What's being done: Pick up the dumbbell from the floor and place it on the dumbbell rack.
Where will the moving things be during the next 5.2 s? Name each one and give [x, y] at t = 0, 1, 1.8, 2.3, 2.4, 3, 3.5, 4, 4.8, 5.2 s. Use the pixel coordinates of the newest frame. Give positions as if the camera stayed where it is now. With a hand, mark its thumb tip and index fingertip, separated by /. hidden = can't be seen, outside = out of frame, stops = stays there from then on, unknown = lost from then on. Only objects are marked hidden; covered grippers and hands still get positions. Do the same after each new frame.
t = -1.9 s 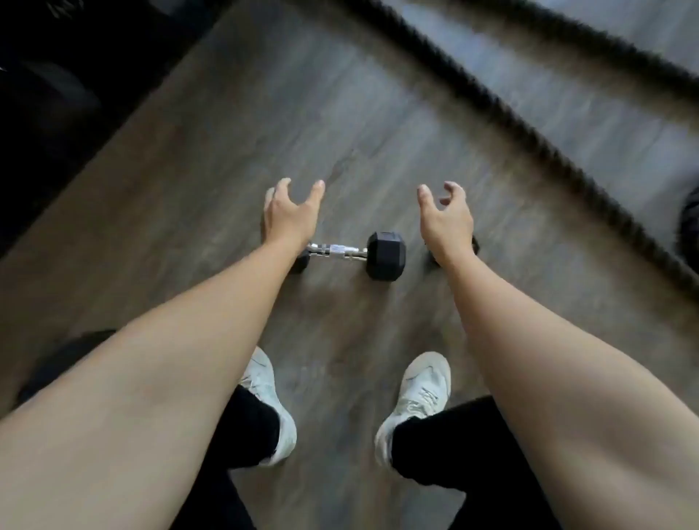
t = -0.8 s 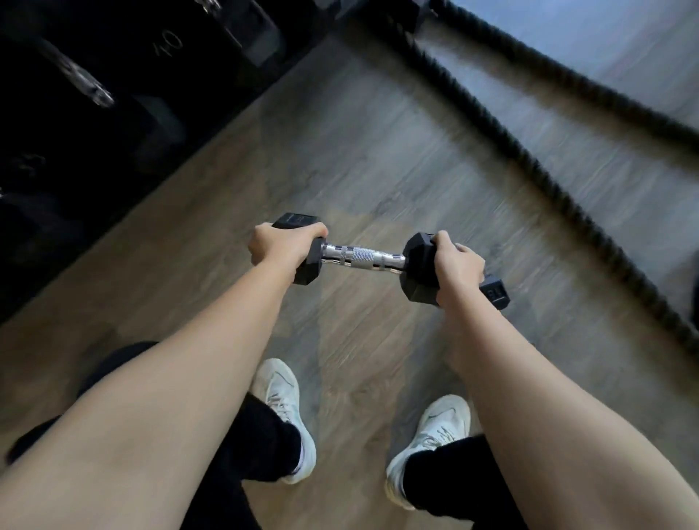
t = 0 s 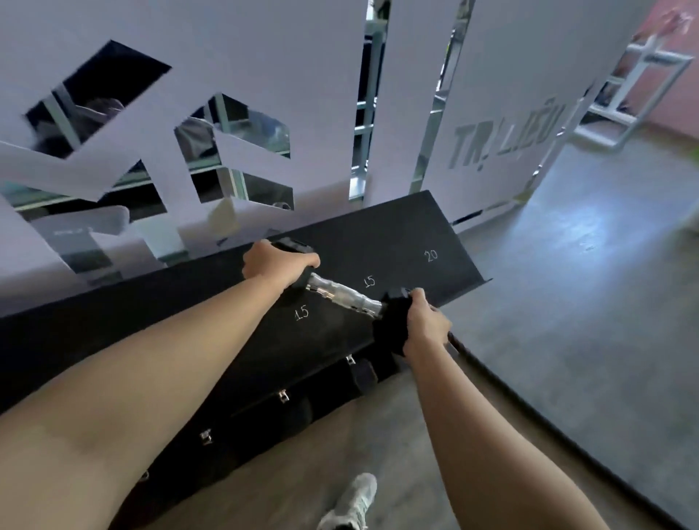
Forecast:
black hex dumbbell with chrome handle: [344, 295] [300, 307] stops
black hex dumbbell with chrome handle: outside outside outside outside outside outside outside outside [525, 528] [455, 312]
left hand: [324, 256]/[281, 252] [295, 279]/[273, 265] [368, 263]/[361, 247] [556, 494]/[547, 433] outside/[581, 501] outside outside outside [511, 485]/[472, 445] [441, 278]/[405, 254]
right hand: [414, 289]/[412, 303] [335, 320]/[333, 327] [405, 283]/[426, 271] outside outside outside outside outside outside [521, 319]/[521, 341]

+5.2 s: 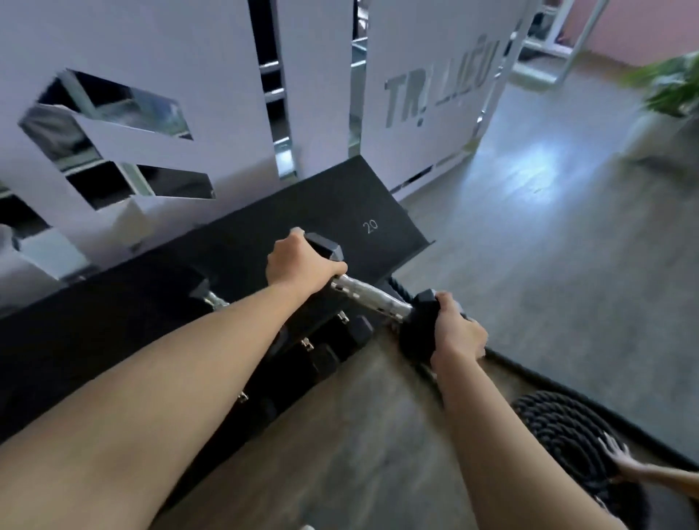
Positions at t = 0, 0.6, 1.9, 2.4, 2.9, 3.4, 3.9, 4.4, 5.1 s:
black hex dumbbell with chrome handle: [371, 296] [297, 246] [308, 265] [308, 265] [308, 265] [308, 265] hidden hidden hidden
left hand: [349, 261]/[311, 238] [279, 223]/[247, 202] [244, 198]/[229, 199] [55, 312]/[39, 302] outside unknown
right hand: [440, 293]/[444, 315] [337, 237]/[348, 260] [301, 207]/[305, 203] [152, 281]/[157, 255] outside outside outside outside outside

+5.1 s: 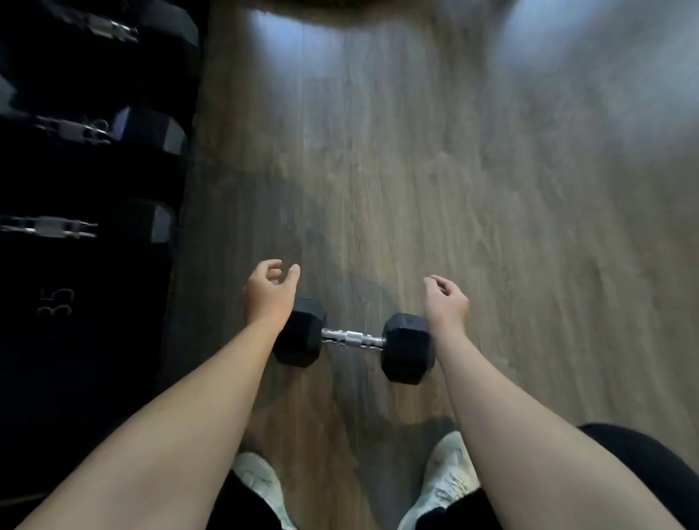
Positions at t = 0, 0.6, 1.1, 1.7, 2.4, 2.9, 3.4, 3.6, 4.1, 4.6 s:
large black hex dumbbell with chrome handle: [354, 340] [353, 341] [353, 344] [351, 347] [349, 347] [214, 308] [56, 324] [48, 328] [51, 330] [45, 336]
left hand: [294, 264]/[283, 265] [305, 302]/[294, 318] [303, 305]/[305, 326] [301, 304]/[307, 320] [294, 299]/[295, 309] [106, 250]/[118, 258] outside outside outside outside
right hand: [427, 280]/[426, 278] [413, 315]/[418, 322] [412, 322]/[412, 334] [413, 325]/[410, 332] unknown

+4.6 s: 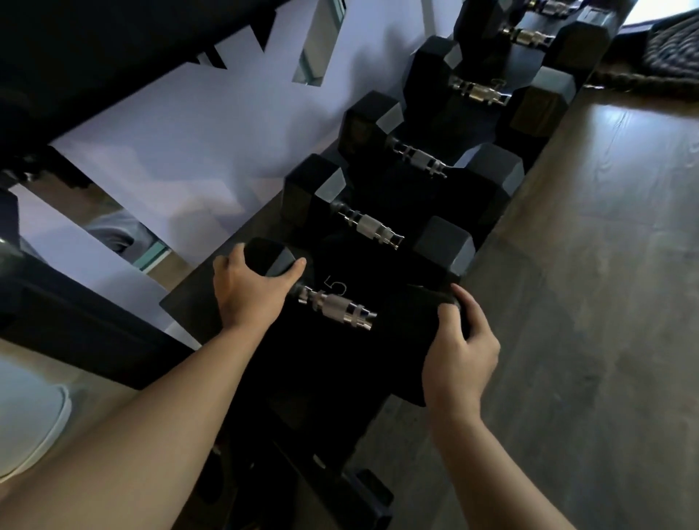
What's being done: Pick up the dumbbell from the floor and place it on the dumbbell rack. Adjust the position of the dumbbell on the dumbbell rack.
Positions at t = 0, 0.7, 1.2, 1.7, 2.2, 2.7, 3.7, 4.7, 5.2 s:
large black hex dumbbell with chrome handle: [335, 307] [316, 293] [306, 290] [284, 301] [284, 314] [286, 321] [333, 316] [333, 316] hidden
left hand: [301, 258]/[254, 245] [287, 243]/[242, 228] [285, 243]/[241, 226] [278, 247]/[227, 216] [276, 259]/[225, 234] [272, 265]/[218, 241] outside unknown
right hand: [444, 304]/[446, 282] [398, 295]/[402, 270] [389, 290]/[374, 273] [336, 301]/[348, 292] [338, 313]/[354, 300] [334, 317]/[352, 301] outside unknown

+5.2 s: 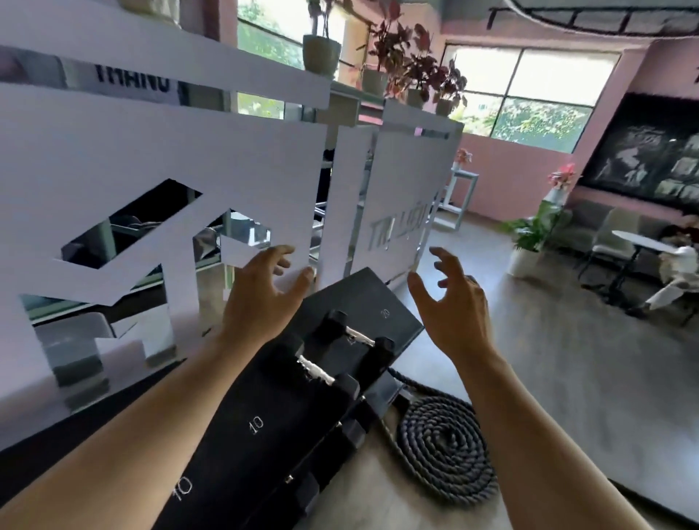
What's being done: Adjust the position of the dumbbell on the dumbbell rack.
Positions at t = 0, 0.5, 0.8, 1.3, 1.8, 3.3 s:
left hand: [311, 270]/[294, 254] [303, 292]/[296, 291] [311, 326]/[292, 319] [304, 353]/[285, 335] [312, 348]/[300, 326] [352, 322]/[345, 306]
right hand: [409, 275]/[429, 248] [358, 293]/[363, 282] [340, 327]/[343, 321] [334, 375]/[333, 375] [338, 376]/[337, 378] [364, 355]/[370, 346]

